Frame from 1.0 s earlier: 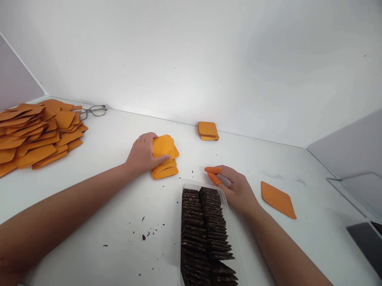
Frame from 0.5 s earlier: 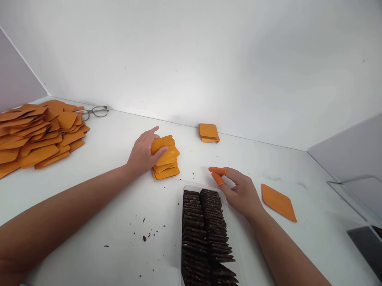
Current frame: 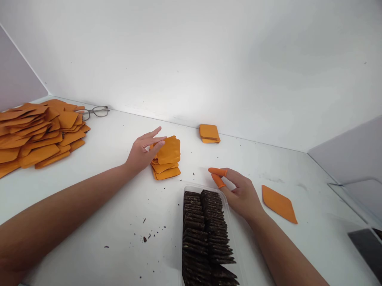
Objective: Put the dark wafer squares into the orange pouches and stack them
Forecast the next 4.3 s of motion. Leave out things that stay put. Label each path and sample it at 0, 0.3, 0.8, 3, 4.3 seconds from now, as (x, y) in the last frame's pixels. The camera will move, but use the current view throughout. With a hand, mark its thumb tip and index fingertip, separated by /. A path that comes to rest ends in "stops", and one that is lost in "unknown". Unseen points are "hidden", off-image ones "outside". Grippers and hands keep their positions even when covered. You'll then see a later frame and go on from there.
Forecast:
orange pouch: (168, 150) (167, 147) (205, 203) (201, 220) (186, 206)
left hand: (164, 142)/(166, 139) (162, 142)/(167, 141) (205, 187)/(217, 176) (203, 232)/(215, 192) (198, 216)/(205, 187)
right hand: (213, 175)/(210, 171) (222, 171)/(218, 162) (210, 200)/(202, 193) (218, 232)/(222, 230) (216, 244)/(197, 218)

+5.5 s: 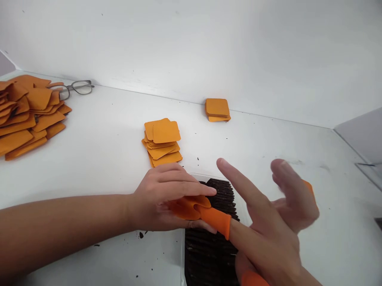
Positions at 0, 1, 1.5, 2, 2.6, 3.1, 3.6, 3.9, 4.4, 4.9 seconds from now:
orange pouch: (189, 207) (183, 204) (183, 198) (185, 200) (184, 200) (185, 195) (179, 184) stops
left hand: (217, 233)/(218, 195) (207, 207)/(194, 203) (201, 200)/(187, 194) (206, 206)/(188, 197) (213, 227)/(189, 196) (213, 221)/(200, 192) (197, 189)/(192, 177) (196, 189)/(193, 172) (189, 183)/(191, 172) (186, 185)/(192, 173)
right hand: (251, 250)/(212, 225) (217, 272)/(189, 212) (214, 192)/(210, 185) (208, 192)/(205, 196) (212, 192)/(203, 190) unknown

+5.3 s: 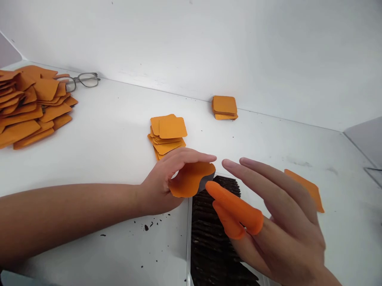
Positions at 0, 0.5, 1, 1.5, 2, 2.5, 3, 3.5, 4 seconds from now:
orange pouch: (192, 180) (198, 190) (198, 191) (201, 208) (193, 203) (195, 196) (195, 190) (195, 196) (196, 199)
left hand: (199, 180)/(214, 158) (202, 189)/(230, 169) (211, 192)/(223, 156) (212, 204)/(237, 160) (212, 209)/(213, 188) (202, 204)/(201, 185) (201, 201)/(203, 176) (210, 203)/(207, 180) (208, 205)/(207, 185)
right hand: (236, 199)/(218, 197) (234, 195)/(208, 190) (232, 192)/(219, 201) (226, 198)/(228, 217) (234, 208)/(232, 224) (250, 188)/(228, 181) (217, 190)/(208, 179) (212, 198)/(208, 190) (218, 189)/(206, 176)

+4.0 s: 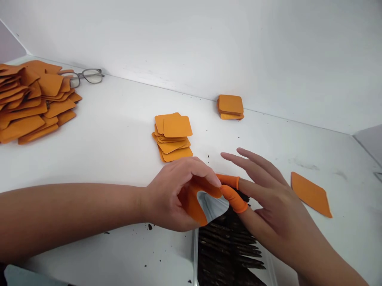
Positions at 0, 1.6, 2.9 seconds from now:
left hand: (216, 208)/(217, 187) (240, 251)/(217, 186) (230, 260)/(223, 180)
right hand: (226, 191)/(212, 178) (214, 208)/(209, 185) unknown

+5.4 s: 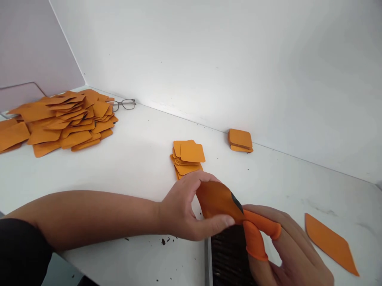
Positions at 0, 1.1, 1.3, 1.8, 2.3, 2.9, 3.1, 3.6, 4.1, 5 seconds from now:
orange pouch: (218, 202) (111, 79) (102, 108) stops
stack of orange pouches: (188, 158) (188, 158) (188, 158) (188, 158) (188, 158) (202, 154) (203, 152) (203, 142) (204, 146) (195, 143)
left hand: (236, 224)/(220, 185) (102, 68)/(101, 78) (90, 84)/(82, 91) (153, 130)/(154, 121) (191, 180)/(183, 142) (193, 160)/(202, 149) (193, 156)/(207, 147) (205, 144)/(202, 143) (204, 146)/(192, 153) (202, 152)/(208, 150)

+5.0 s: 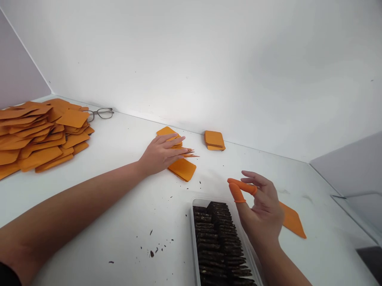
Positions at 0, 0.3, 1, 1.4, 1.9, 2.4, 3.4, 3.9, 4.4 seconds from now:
stack of orange pouches: (174, 146) (176, 143) (185, 155) stops
orange pouch: hidden (185, 152) (177, 154) (179, 155) (173, 151) (179, 147) (232, 213) (238, 205) (243, 211)
left hand: (181, 154)/(187, 151) (177, 149)/(183, 148) (176, 144)/(179, 146) (180, 147)/(179, 147) (175, 145)/(176, 145) (172, 135)/(171, 132) (222, 219)/(218, 206) (219, 226)/(221, 188) (213, 218)/(226, 223)
right hand: (231, 184)/(232, 183) (238, 183)/(231, 185) (242, 178)/(233, 180) (241, 177)/(233, 179) (240, 178)/(232, 178) (243, 182)/(232, 177) (244, 227)/(246, 225) (246, 217)/(242, 217) (235, 220)/(237, 226)

